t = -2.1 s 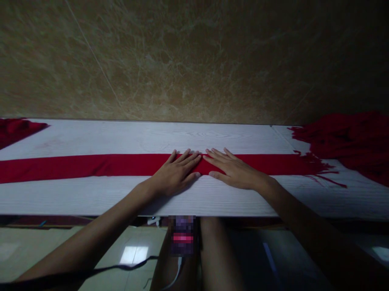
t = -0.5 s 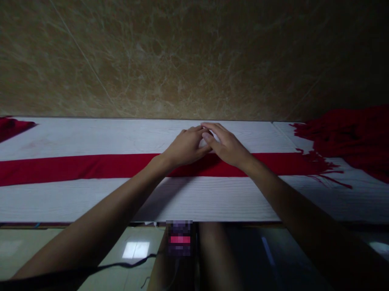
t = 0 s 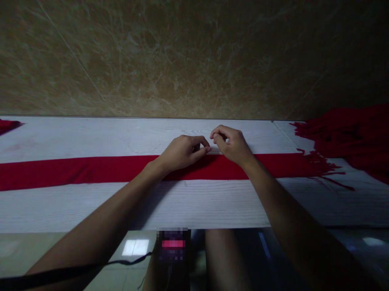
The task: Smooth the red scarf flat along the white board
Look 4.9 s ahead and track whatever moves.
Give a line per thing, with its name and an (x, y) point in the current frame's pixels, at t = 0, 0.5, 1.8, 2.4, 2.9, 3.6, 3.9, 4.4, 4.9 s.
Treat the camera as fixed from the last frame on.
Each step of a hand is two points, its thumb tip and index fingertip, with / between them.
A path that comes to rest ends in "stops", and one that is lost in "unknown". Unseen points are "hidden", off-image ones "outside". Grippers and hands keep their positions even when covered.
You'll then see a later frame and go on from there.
left hand: (207, 150)/(205, 153) (193, 155)/(196, 152) (195, 151)/(193, 151) (197, 151)/(197, 151) (196, 151)/(197, 149) (198, 154)/(198, 154) stops
right hand: (213, 136)/(210, 141) (208, 138)/(205, 140) (206, 140)/(199, 141) (206, 141)/(202, 143) stops

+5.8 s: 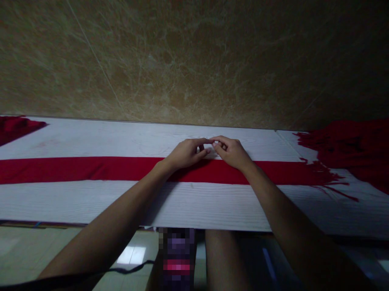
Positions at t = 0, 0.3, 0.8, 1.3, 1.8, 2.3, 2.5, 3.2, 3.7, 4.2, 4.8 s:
long red fringed scarf folded into a strip: (201, 171) (201, 171) (201, 171) (201, 171) (201, 171) (201, 171) (201, 171) (200, 170) (203, 170) (210, 171) (208, 172)
left hand: (207, 151)/(213, 143) (206, 149)/(212, 145) (207, 148)/(211, 147) (208, 148)/(211, 146) (207, 148)/(210, 148) (208, 146)/(210, 147) (206, 142)/(208, 143) (209, 135)/(207, 124) (215, 148)/(219, 133) (217, 166)/(220, 155) (228, 174)/(225, 157)
right hand: (213, 145)/(207, 143) (212, 146)/(208, 146) (210, 146)/(206, 146) (210, 146)/(207, 147) (212, 147)/(207, 147) (212, 147)/(208, 148) (213, 144)/(211, 146) (215, 136)/(210, 127) (220, 135)/(214, 129) (219, 162)/(216, 148) (288, 164)/(281, 154)

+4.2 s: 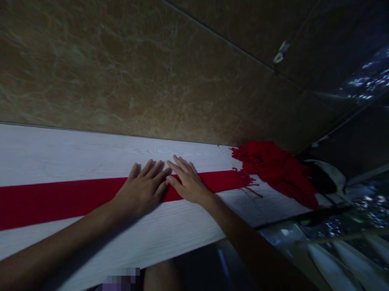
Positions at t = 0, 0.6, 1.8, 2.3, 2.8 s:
long red fringed scarf folded into a strip: (158, 188) (155, 189) (137, 192) (134, 191) (138, 190)
left hand: (164, 183)/(169, 170) (175, 190)/(173, 171) outside unknown
right hand: (166, 179)/(165, 163) (225, 174)/(222, 165) unknown

